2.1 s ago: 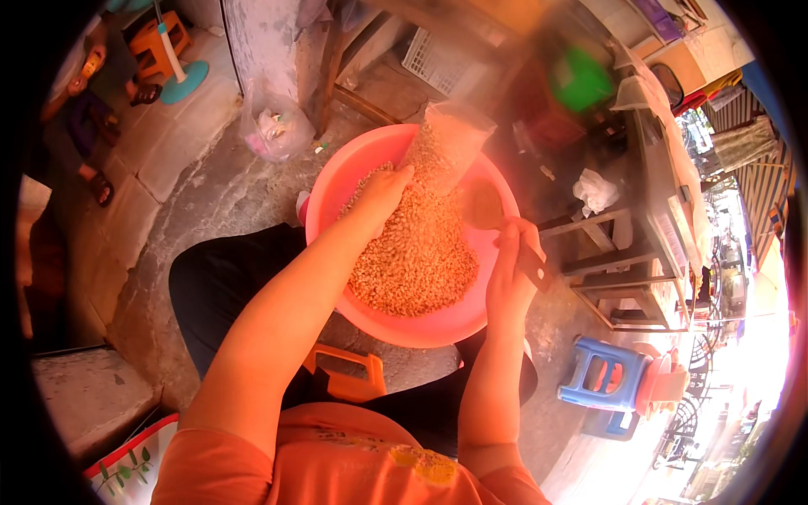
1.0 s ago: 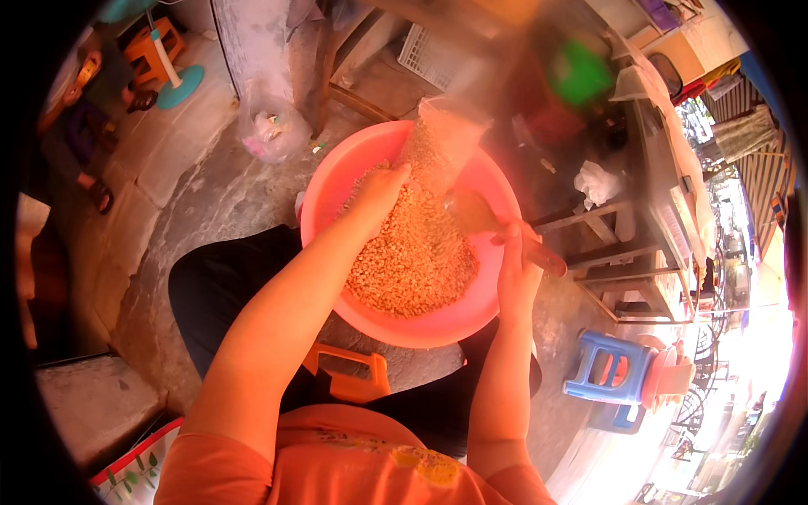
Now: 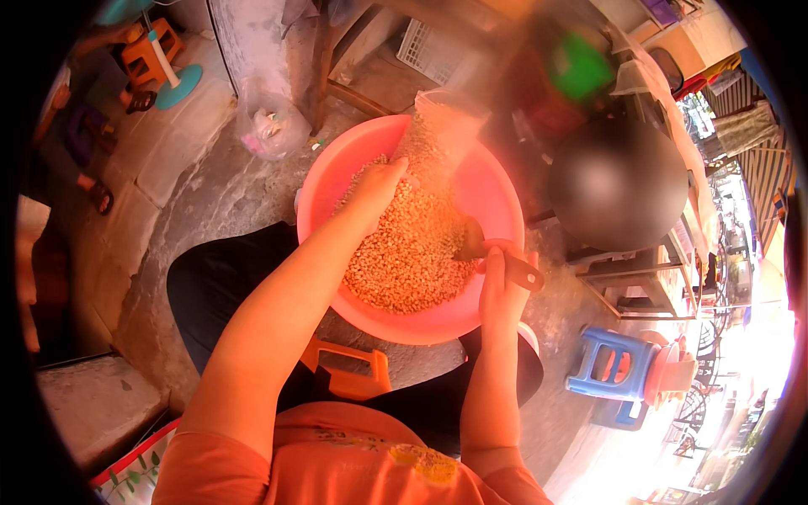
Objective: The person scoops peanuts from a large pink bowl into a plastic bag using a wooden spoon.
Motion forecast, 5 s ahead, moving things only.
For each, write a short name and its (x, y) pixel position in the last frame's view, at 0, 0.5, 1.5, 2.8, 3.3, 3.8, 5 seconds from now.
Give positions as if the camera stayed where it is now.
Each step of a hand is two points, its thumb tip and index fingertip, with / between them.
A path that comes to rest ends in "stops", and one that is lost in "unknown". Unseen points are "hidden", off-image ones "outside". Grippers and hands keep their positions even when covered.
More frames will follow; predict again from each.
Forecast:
metal ladle with wooden handle: (490, 255) (506, 259) (493, 254) (509, 236) (484, 256) (514, 238) (493, 241)
left hand: (405, 161)/(416, 187) (409, 163)/(418, 185) (404, 159)/(418, 187) (354, 171)/(355, 167) (368, 231)/(361, 236) (358, 182)/(367, 187) (354, 172)/(372, 180)
right hand: (496, 251)/(486, 248) (513, 253)/(505, 256) (496, 241)/(484, 251) (519, 229)/(503, 227) (490, 242)/(487, 250) (514, 233)/(507, 234) (501, 230)/(490, 236)

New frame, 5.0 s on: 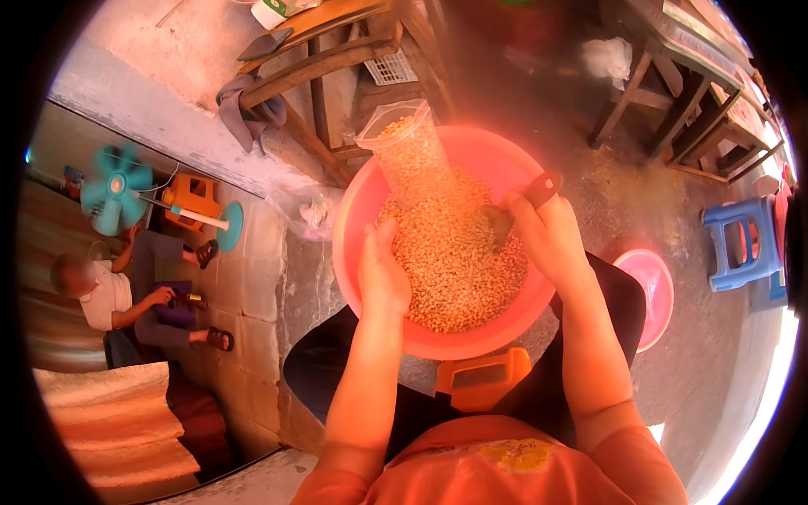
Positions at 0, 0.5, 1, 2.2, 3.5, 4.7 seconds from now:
metal ladle with wooden handle: (515, 212) (495, 217) (497, 213) (515, 197) (489, 205) (498, 242)
left hand: (366, 230)/(394, 220) (384, 220)/(426, 205) (353, 223)/(402, 201) (356, 227)/(376, 218) (346, 228)/(378, 211) (409, 215)/(435, 213)
right hand: (514, 198)/(512, 208) (510, 194)/(492, 206) (521, 194)/(497, 202) (518, 196)/(512, 185) (523, 202)/(499, 195) (503, 224)/(488, 235)

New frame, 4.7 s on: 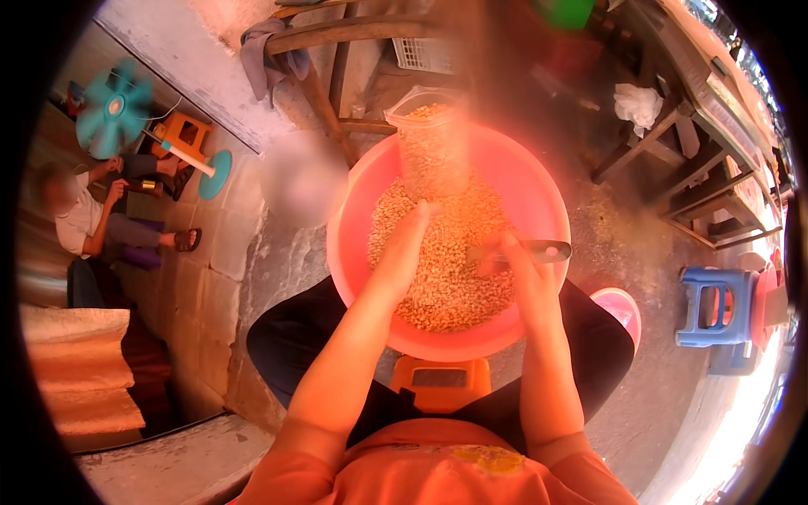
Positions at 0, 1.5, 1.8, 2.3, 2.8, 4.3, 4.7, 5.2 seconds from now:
metal ladle with wooden handle: (502, 252) (552, 275) (529, 284) (509, 269) (496, 260) (518, 258) (515, 238) (510, 240)
left hand: (418, 204)/(441, 208) (389, 194)/(410, 189) (413, 200)/(424, 193) (417, 201)/(434, 207) (383, 194)/(415, 194) (363, 194)/(398, 192) (398, 197)/(415, 193) (427, 215)/(444, 206)
right hand: (513, 236)/(494, 243) (565, 265)/(551, 269) (541, 272)/(527, 281) (520, 250)/(502, 264) (536, 232)/(514, 249) (536, 232)/(531, 248) (527, 226)/(513, 234) (521, 222)/(503, 226)

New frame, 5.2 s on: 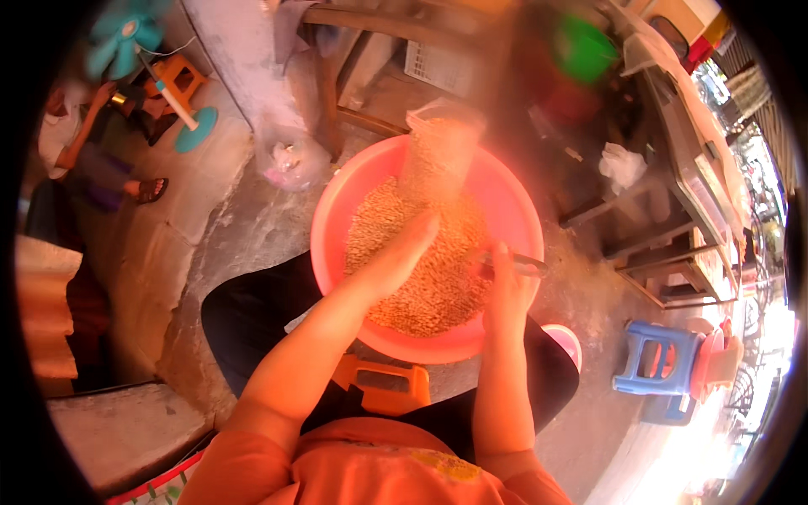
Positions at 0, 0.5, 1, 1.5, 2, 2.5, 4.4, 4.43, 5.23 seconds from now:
metal ladle with wooden handle: (495, 260) (494, 248) (500, 225) (469, 201) (466, 208) (530, 206) (502, 211) (502, 211) (517, 201)
left hand: (427, 219)/(437, 215) (365, 186)/(389, 187) (384, 184)/(395, 187) (401, 189)/(390, 184) (407, 210)/(393, 204) (430, 222)/(426, 221) (410, 216)/(403, 215) (412, 217)/(404, 215) (415, 214)/(405, 221)
right hand: (509, 246)/(490, 246) (520, 259)/(507, 250) (498, 242)/(503, 225) (476, 190)/(484, 191) (466, 216)/(473, 228) (514, 189)/(510, 204) (498, 195)/(510, 198) (498, 197)/(509, 198) (503, 193)/(507, 198)

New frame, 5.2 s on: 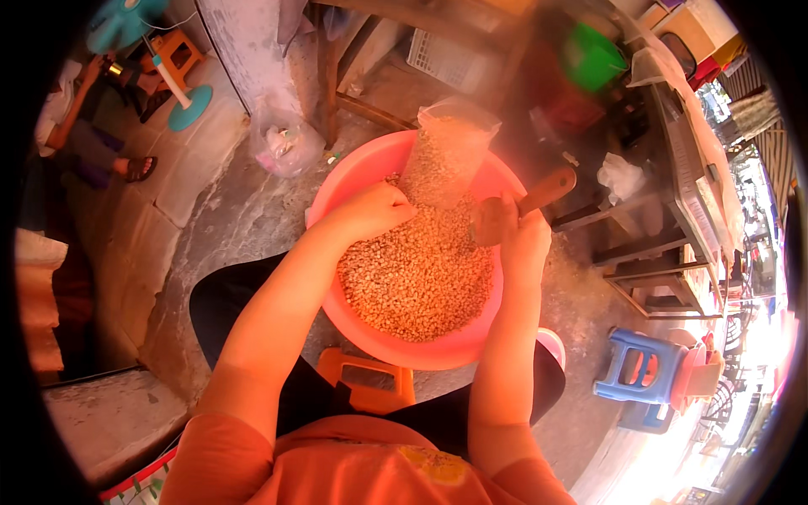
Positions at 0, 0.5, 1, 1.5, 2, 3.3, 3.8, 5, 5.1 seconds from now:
metal ladle with wooden handle: (518, 207) (515, 210) (500, 209) (481, 214) (477, 219) (484, 234) (508, 218) (509, 217) (499, 226)
right hand: (505, 199)/(508, 203) (498, 198)/(496, 205) (477, 208)/(476, 215) (470, 220)/(471, 225) (470, 225)/(477, 234) (477, 238)/(479, 244) (502, 212)/(504, 205) (498, 213)/(497, 210) (489, 219)/(486, 217)

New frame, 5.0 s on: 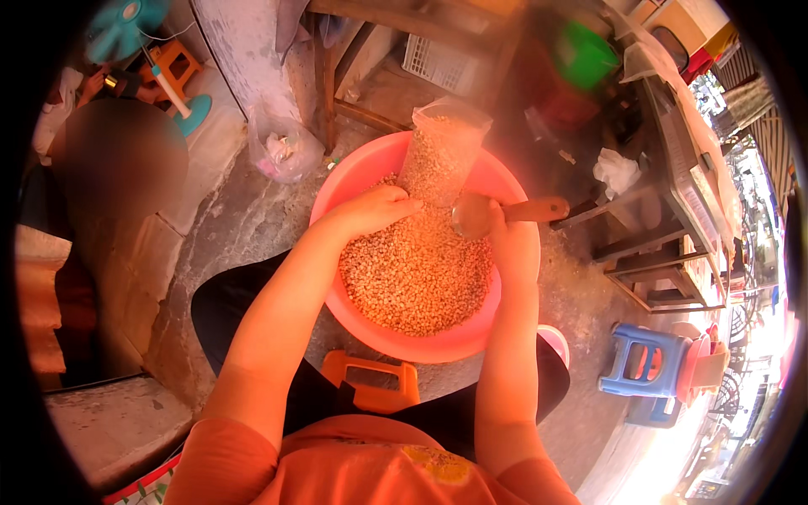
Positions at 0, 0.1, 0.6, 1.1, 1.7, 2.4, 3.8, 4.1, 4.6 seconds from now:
metal ladle with wooden handle: (505, 212) (496, 221) (495, 222) (489, 224) (487, 215) (500, 208) (491, 218) (521, 211) (497, 210)
left hand: (420, 206)/(406, 219) (421, 204)/(407, 217) (419, 200)/(405, 214) (417, 200)/(405, 214) (428, 208)/(421, 213) (401, 171)/(400, 200) (420, 191)/(405, 214) stops
right hand: (494, 208)/(494, 206) (485, 214)/(483, 213) (482, 222)/(477, 221) (478, 223)/(475, 223) (468, 222)/(463, 226) (486, 200)/(481, 206) (480, 212)/(482, 213) (512, 198)/(512, 203) (481, 210)/(478, 219)

